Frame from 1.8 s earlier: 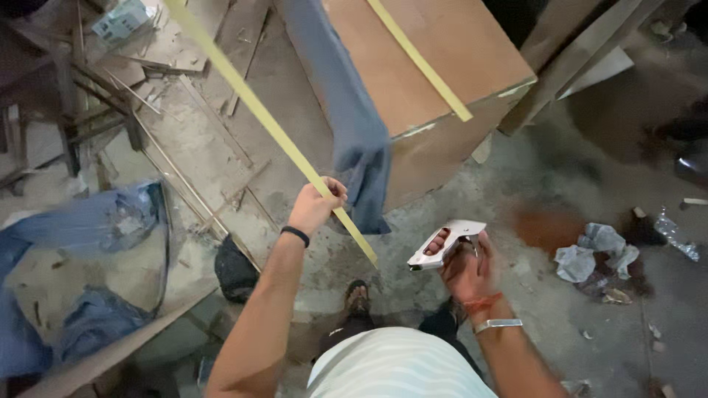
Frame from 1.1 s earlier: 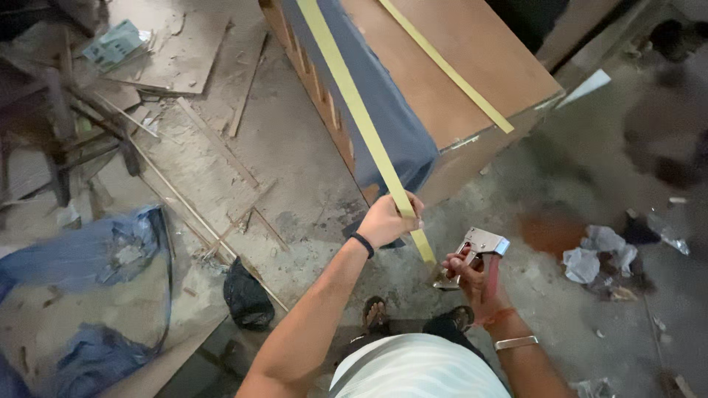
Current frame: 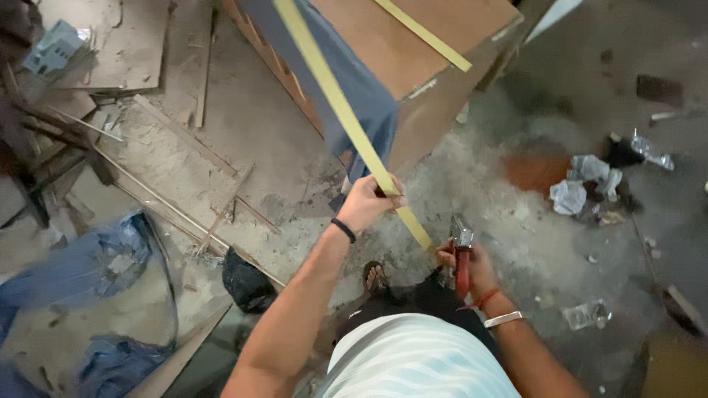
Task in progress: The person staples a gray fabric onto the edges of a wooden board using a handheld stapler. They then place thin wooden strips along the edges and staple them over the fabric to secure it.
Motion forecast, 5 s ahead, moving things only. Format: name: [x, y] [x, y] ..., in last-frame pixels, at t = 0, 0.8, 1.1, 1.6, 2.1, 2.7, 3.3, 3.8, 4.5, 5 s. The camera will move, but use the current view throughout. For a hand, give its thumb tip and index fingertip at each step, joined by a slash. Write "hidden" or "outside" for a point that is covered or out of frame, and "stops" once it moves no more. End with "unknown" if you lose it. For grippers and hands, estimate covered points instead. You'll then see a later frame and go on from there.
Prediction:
metal staple gun with red handle: [462, 252] [437, 263] [423, 243] [387, 219] [379, 216] [380, 216] [382, 214] [379, 211] [373, 212] [374, 208]
thin yellow strip: [340, 105] [347, 225] [319, 210] [337, 182] [326, 188] [330, 185] [338, 181] [343, 180] [340, 172] [342, 169]
left hand: [403, 197]/[399, 190] [402, 266]/[393, 264] [380, 230]/[378, 226] [373, 204]/[370, 201] [363, 212]/[362, 207] [365, 211]/[363, 207] [368, 207]/[364, 204] [368, 203]/[367, 198] [353, 211]/[362, 199] [366, 209]/[367, 203]
right hand: [437, 247]/[442, 234] [446, 248]/[429, 248] [417, 229]/[414, 226] [387, 209]/[385, 201] [377, 209]/[373, 206] [378, 208]/[373, 207] [381, 200]/[379, 202] [376, 205]/[374, 201] [371, 216]/[369, 206] [367, 206]/[364, 203]

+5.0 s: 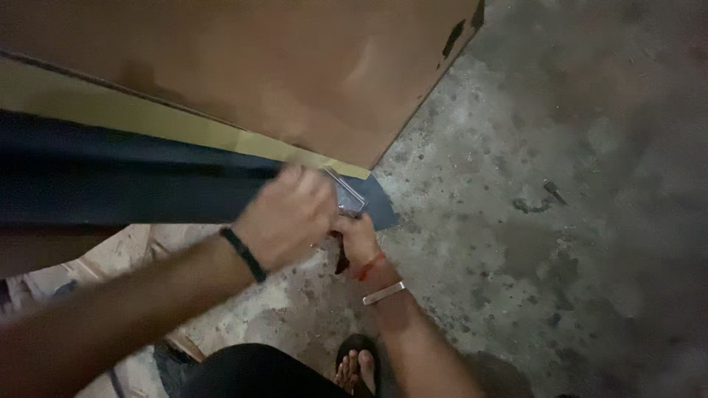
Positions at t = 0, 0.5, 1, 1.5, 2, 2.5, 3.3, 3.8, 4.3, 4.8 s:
metal staple gun with red handle: [345, 201] [339, 207] [335, 208] [359, 208] [354, 204] [358, 204] [327, 190] [312, 179] [305, 168] [292, 150]
thin yellow strip: [166, 122] [155, 109] [164, 113] [168, 113] [160, 111] [134, 95] [92, 60] [44, 29] outside outside
left hand: [312, 216]/[313, 196] [299, 169]/[292, 151] [295, 172]/[291, 141] [296, 173]/[295, 137] [294, 174]/[294, 139] [277, 173]/[269, 142] [238, 148]/[223, 133] [192, 134]/[183, 115] [118, 99]/[125, 57] [65, 82]/[73, 25]
right hand: [317, 203]/[311, 197] [317, 185]/[314, 184] [321, 209]/[314, 188] [339, 211]/[337, 188] [342, 201]/[335, 180] [342, 197]/[336, 195] [306, 192]/[301, 176] [288, 189]/[287, 173] [292, 177]/[291, 169] [273, 169]/[279, 161]

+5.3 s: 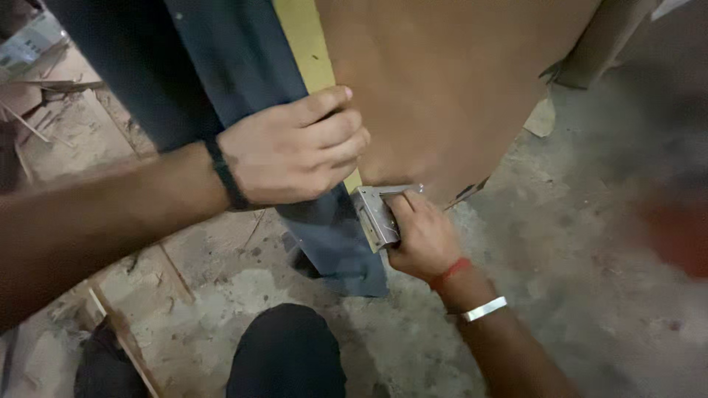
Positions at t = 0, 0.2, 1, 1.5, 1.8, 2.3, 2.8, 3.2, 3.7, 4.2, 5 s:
metal staple gun with red handle: [382, 213] [381, 211] [381, 186] [385, 192] [400, 182] [402, 168] [385, 152] [393, 126] [399, 116] [388, 121] [415, 78]
thin yellow strip: [321, 83] [320, 156] stops
left hand: [327, 163]/[349, 142] [335, 162]/[351, 143] [333, 136]/[342, 118] [331, 133]/[344, 116] [325, 106]/[332, 81] [313, 70]/[320, 44] [314, 66]/[314, 47] [321, 61]/[326, 50] [291, 36]/[309, 14] [289, 25]/[304, 4] outside
right hand: [394, 238]/[392, 206] [398, 230]/[392, 198] [401, 199]/[395, 174] [398, 220]/[394, 179] [417, 210]/[407, 171] [416, 193]/[408, 152] [414, 182]/[406, 134] [424, 162]/[412, 112] [436, 150]/[412, 100] [430, 145]/[409, 101] [453, 119]/[425, 57]

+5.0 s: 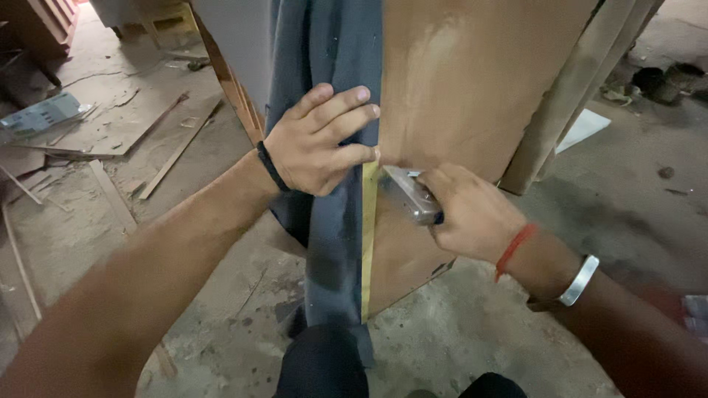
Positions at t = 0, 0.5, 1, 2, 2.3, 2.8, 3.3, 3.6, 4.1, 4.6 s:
metal staple gun with red handle: [415, 195] [401, 186] [404, 183] [425, 266] [397, 295] [374, 271] [387, 316] [370, 322] [368, 324] [368, 317]
left hand: [350, 152]/[369, 151] [359, 152]/[358, 149] [350, 147]/[366, 138] [336, 141]/[358, 129] [352, 219]/[344, 185] [354, 228]/[327, 192] [358, 254]/[322, 220] [356, 255]/[318, 226] [359, 257]/[322, 224] [351, 272]/[324, 238]
right hand: [436, 217]/[420, 185] [427, 210]/[416, 177] [419, 216]/[412, 183] [416, 298]/[411, 266] [392, 316]/[397, 286] [374, 286]/[378, 270] [386, 334]/[385, 301] [364, 332]/[364, 305] [357, 318]/[360, 309] [360, 331]/[363, 303]

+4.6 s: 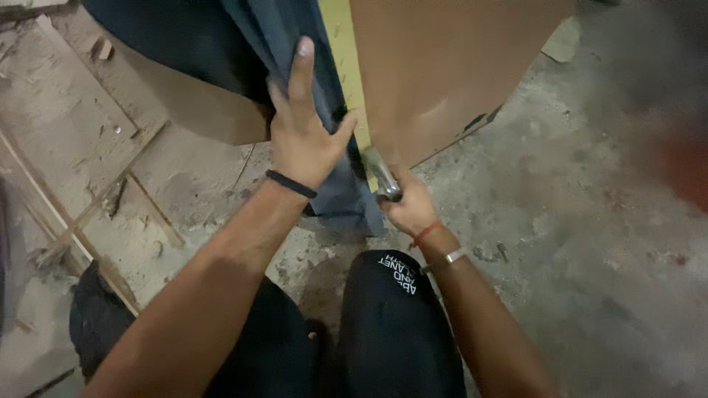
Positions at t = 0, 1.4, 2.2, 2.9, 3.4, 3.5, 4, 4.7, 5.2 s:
metal staple gun with red handle: [382, 177] [384, 193] [387, 196] [447, 189] outside outside hidden hidden hidden
left hand: [356, 117]/[302, 57] [350, 143]/[378, 118] [354, 144]/[379, 124] [349, 156]/[386, 132] [409, 196]/[448, 138] [480, 230]/[509, 163] unknown
right hand: [372, 193]/[376, 160] [374, 194]/[374, 166] [386, 205]/[383, 173] [457, 203]/[448, 169] outside outside unknown

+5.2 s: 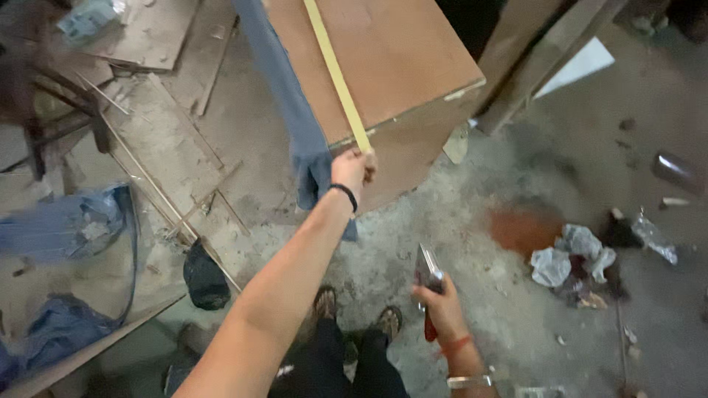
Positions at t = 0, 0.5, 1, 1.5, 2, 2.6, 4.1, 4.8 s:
metal staple gun with red handle: [428, 279] [391, 214] [377, 201] [369, 181] [360, 177] [357, 174] [357, 176] [359, 165]
thin yellow strip: [330, 57] [313, 89] [311, 62] [442, 37] [443, 74] [379, 26] [357, 28] outside
left hand: [377, 143]/[378, 148] [341, 193]/[338, 188] [326, 166]/[323, 163] [330, 160]/[328, 157] [330, 162]/[329, 159] [332, 162]/[328, 158] [336, 167]/[331, 164] [336, 160]/[330, 158]
right hand: [415, 287]/[420, 274] [387, 230]/[384, 210] [378, 220]/[369, 198] [367, 198]/[366, 182] [364, 195]/[362, 172] [368, 191]/[362, 167] [369, 188]/[365, 171] [375, 175]/[367, 158]

